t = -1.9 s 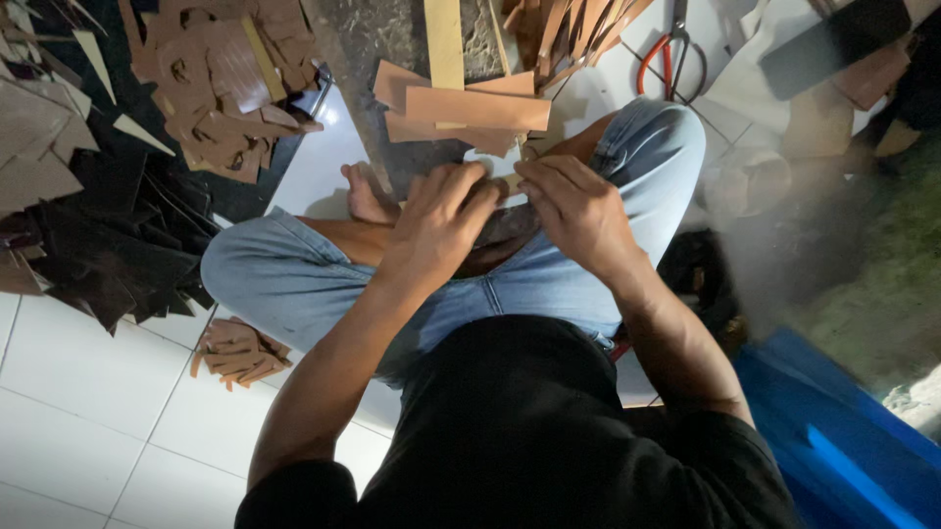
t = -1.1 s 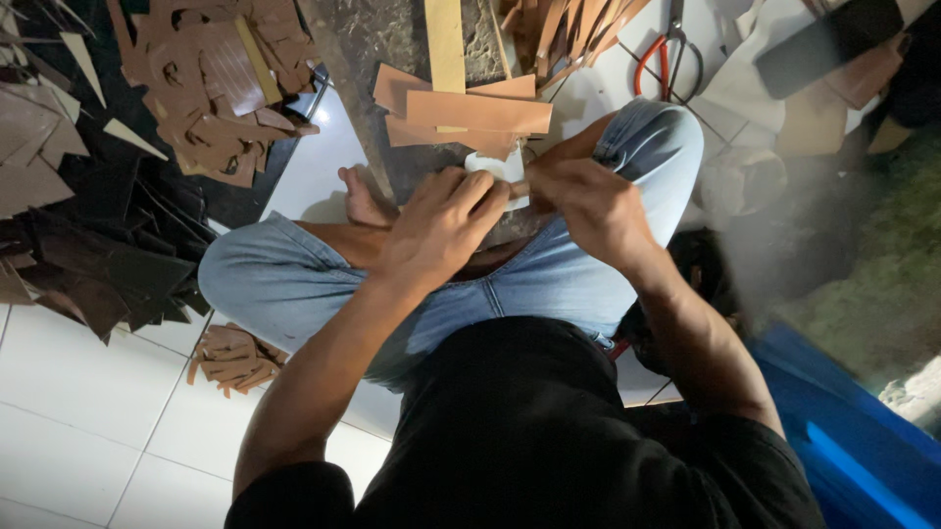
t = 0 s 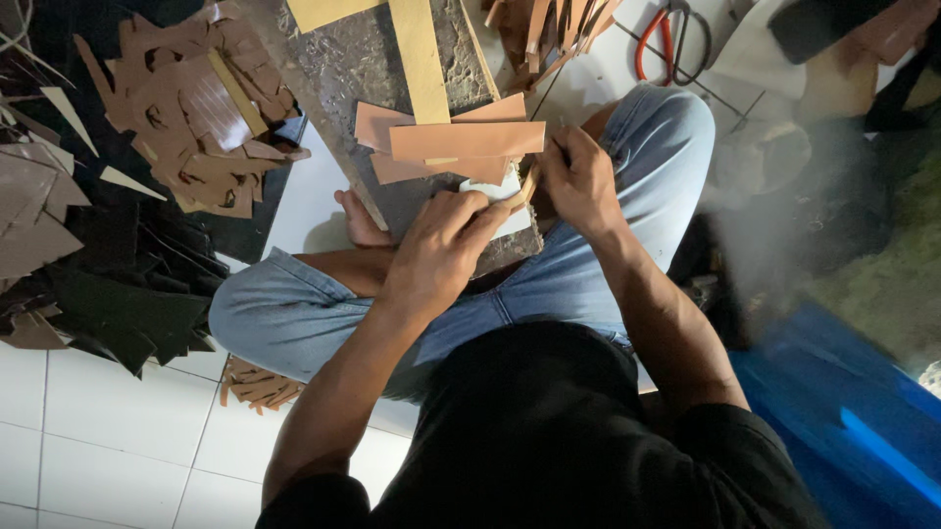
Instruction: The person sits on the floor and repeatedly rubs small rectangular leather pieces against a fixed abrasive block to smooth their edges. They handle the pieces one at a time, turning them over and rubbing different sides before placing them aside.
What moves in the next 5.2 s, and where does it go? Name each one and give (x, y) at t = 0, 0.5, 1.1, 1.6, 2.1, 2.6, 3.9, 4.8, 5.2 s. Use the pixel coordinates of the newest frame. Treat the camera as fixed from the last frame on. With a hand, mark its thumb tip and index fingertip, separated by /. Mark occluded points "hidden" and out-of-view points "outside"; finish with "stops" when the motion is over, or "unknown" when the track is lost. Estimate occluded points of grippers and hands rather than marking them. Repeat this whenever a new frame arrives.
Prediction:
tan leather strip: (468, 140) (468, 140) (468, 140) (461, 144) (497, 193) (494, 197) (516, 196) (556, 142) (544, 193)
left hand: (486, 234)/(514, 198) (500, 231)/(519, 197) (470, 190)/(469, 157) (452, 168)/(436, 93) (478, 207)/(475, 178) (475, 208)/(482, 185) (491, 226)/(511, 199) (508, 226)/(516, 207) (528, 195)/(542, 171)
right hand: (547, 145)/(550, 147) (547, 128)/(552, 129) (604, 82)/(632, 49) (542, 201)/(526, 200) (543, 219)/(509, 199) (517, 192)/(509, 177) (537, 145)/(543, 152) (590, 98)/(598, 91) (533, 270)/(531, 272)

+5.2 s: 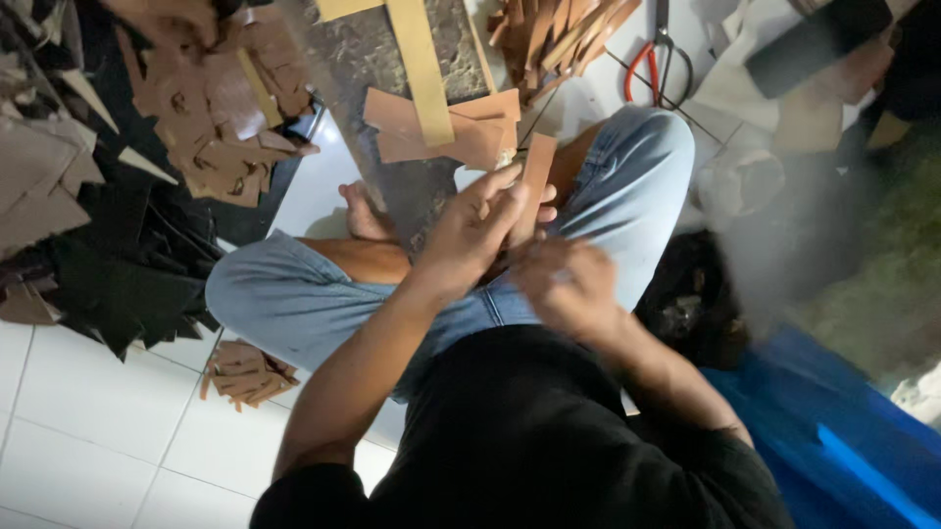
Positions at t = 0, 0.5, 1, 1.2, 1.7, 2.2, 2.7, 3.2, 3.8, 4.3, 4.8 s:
tan leather strip: (532, 188) (482, 198) (486, 205) (486, 207) (491, 192) (506, 203) (505, 204) (513, 187) hidden hidden hidden
left hand: (517, 190)/(531, 169) (463, 223)/(472, 196) (477, 223)/(480, 202) (476, 222)/(478, 204) (490, 214)/(493, 191) (470, 229)/(495, 207) (480, 234)/(502, 205) (486, 234)/(506, 211) (440, 143)/(417, 122) (405, 86)/(393, 42) (437, 107)/(418, 51)
right hand: (523, 266)/(520, 267) (502, 194)/(491, 171) (514, 208)/(495, 193) (525, 213)/(498, 197) (508, 166)/(513, 172) (522, 168)/(528, 177) (517, 158)/(527, 160) (522, 142)/(531, 145) (615, 43)/(629, 38) (582, 124)/(582, 113) (574, 148)/(572, 138)

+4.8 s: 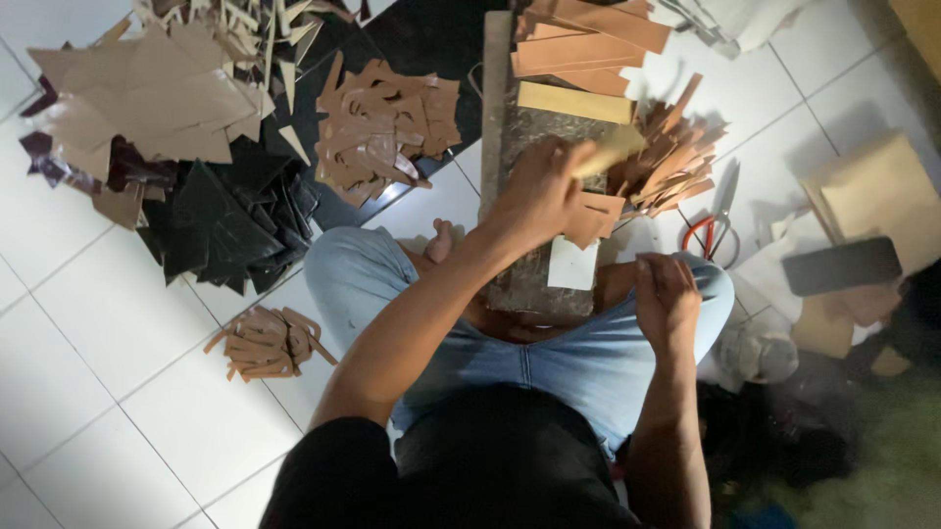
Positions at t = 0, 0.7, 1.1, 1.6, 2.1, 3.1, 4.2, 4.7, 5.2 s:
yellow-backed leather strip: (609, 151) (582, 262) (584, 263) (600, 264) (597, 270) (610, 268) (576, 261) (580, 254) (579, 253)
left hand: (578, 180)/(594, 139) (583, 271)/(591, 252) (577, 277)/(585, 264) (578, 275)/(596, 258) (570, 275)/(594, 264) (587, 290)/(610, 266) (561, 280)/(573, 255) (552, 267)/(572, 253) (558, 263)/(576, 249)
right hand: (643, 265)/(645, 258) (603, 264)/(603, 250) (607, 265)/(605, 256) (615, 259)/(610, 258) (616, 255)/(611, 262) (634, 242)/(631, 248) (588, 269)/(590, 250) (603, 268)/(594, 250) (595, 246)/(589, 245)

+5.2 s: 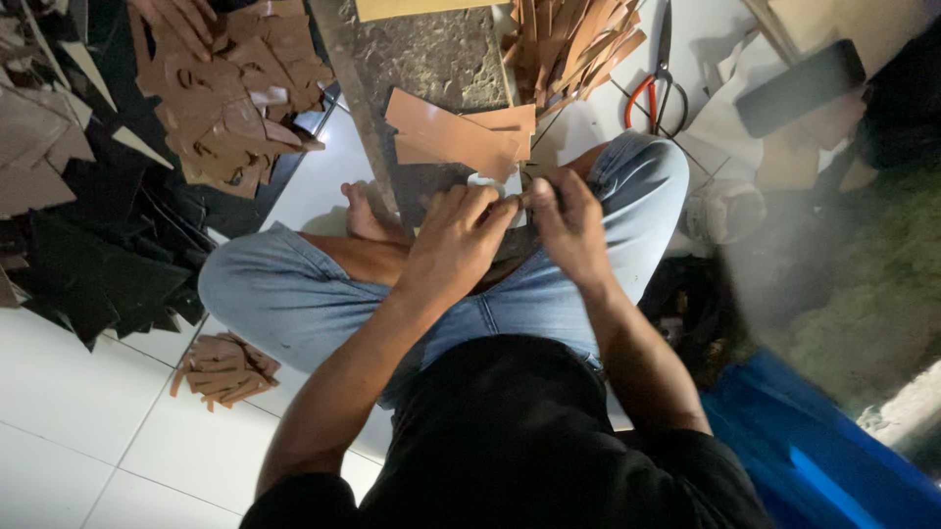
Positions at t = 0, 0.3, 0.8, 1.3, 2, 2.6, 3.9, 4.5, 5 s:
yellow-backed leather strip: (520, 203) (514, 208) (517, 212) (522, 204) (589, 123) hidden hidden hidden hidden
tan leather strip: (453, 135) (453, 135) (453, 135) (453, 135) (453, 135) (523, 188) (527, 226) (536, 215) (546, 205)
left hand: (501, 225)/(514, 202) (490, 228)/(508, 212) (485, 234)/(523, 200) (492, 234)/(524, 202) (508, 227)/(531, 197) (477, 217)/(497, 194) (492, 241)/(504, 219) (504, 237)/(525, 215) (512, 236)/(542, 209)
right hand: (538, 182)/(532, 181) (530, 184)/(527, 187) (538, 177)/(535, 182) (535, 167)/(539, 170) (635, 87)/(641, 94) (550, 197)/(555, 184) (559, 232)/(538, 217) (547, 188)/(544, 186) (555, 166)/(561, 174)

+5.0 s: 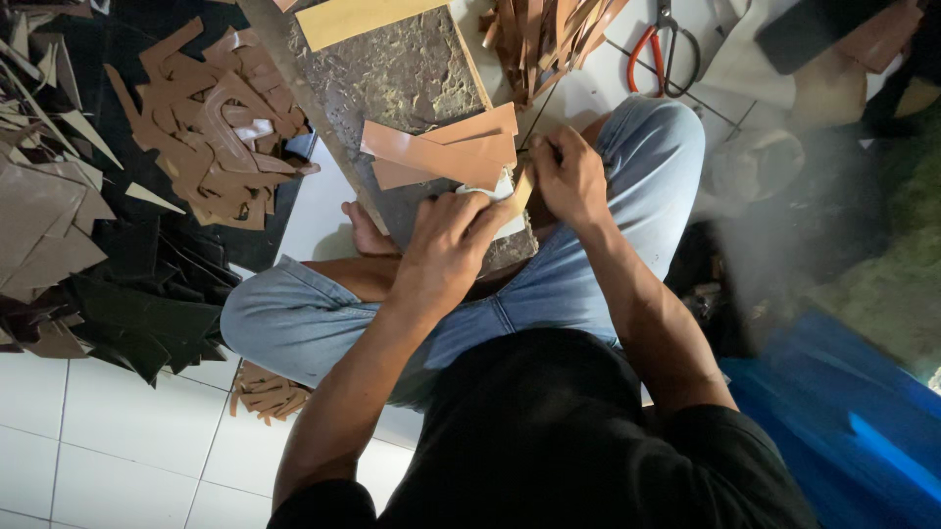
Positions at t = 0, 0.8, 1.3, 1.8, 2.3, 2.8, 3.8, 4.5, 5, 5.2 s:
tan leather strip: (522, 191) (558, 185) (476, 198) (505, 199) (506, 209) (516, 205) (530, 204) hidden hidden hidden
tan leather strip: (432, 156) (432, 156) (432, 156) (432, 156) (432, 156) (432, 156) (432, 156) (432, 156) (447, 155) (486, 168)
left hand: (489, 230)/(514, 198) (553, 231)/(543, 161) (453, 230)/(449, 205) (500, 222)/(496, 196) (496, 231)/(499, 215) (503, 231)/(504, 214) (492, 241)/(532, 207) (485, 212)/(507, 179) (454, 186)/(473, 135) (476, 187)/(490, 155)
right hand: (538, 140)/(548, 146) (562, 207)/(578, 190) (525, 207)/(517, 194) (524, 206)/(511, 185) (556, 213)/(521, 202) (530, 178)/(529, 172) (545, 158)/(554, 159) (630, 76)/(642, 74) (554, 152)/(556, 134) (552, 167)/(551, 148)

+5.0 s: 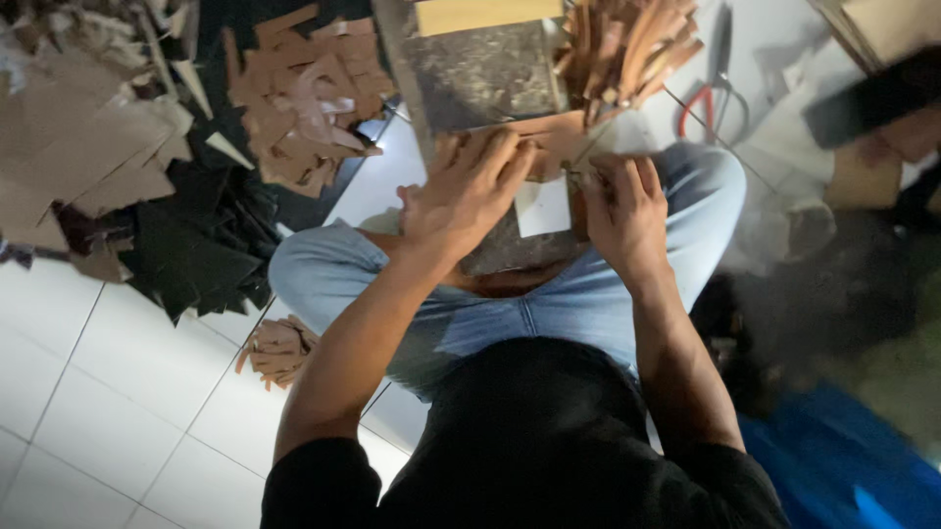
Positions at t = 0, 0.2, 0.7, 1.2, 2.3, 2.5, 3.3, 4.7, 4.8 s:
tan leather strip: (497, 156) (531, 174) (552, 208) (550, 214) (564, 209) (559, 210) (568, 212) (542, 205) (544, 204)
left hand: (494, 189)/(522, 145) (514, 194)/(533, 167) (542, 227)/(544, 200) (542, 230)/(544, 200) (545, 223)/(552, 205) (544, 225)/(552, 207) (529, 232)/(559, 207) (528, 228)/(534, 205) (523, 224)/(533, 198)
right hand: (589, 178)/(595, 162) (586, 190)/(588, 172) (565, 209)/(566, 190) (565, 216)/(564, 199) (581, 188)/(572, 203) (570, 192)/(572, 201) (586, 181)/(589, 193) (563, 208)/(560, 186) (562, 208)/(557, 187)

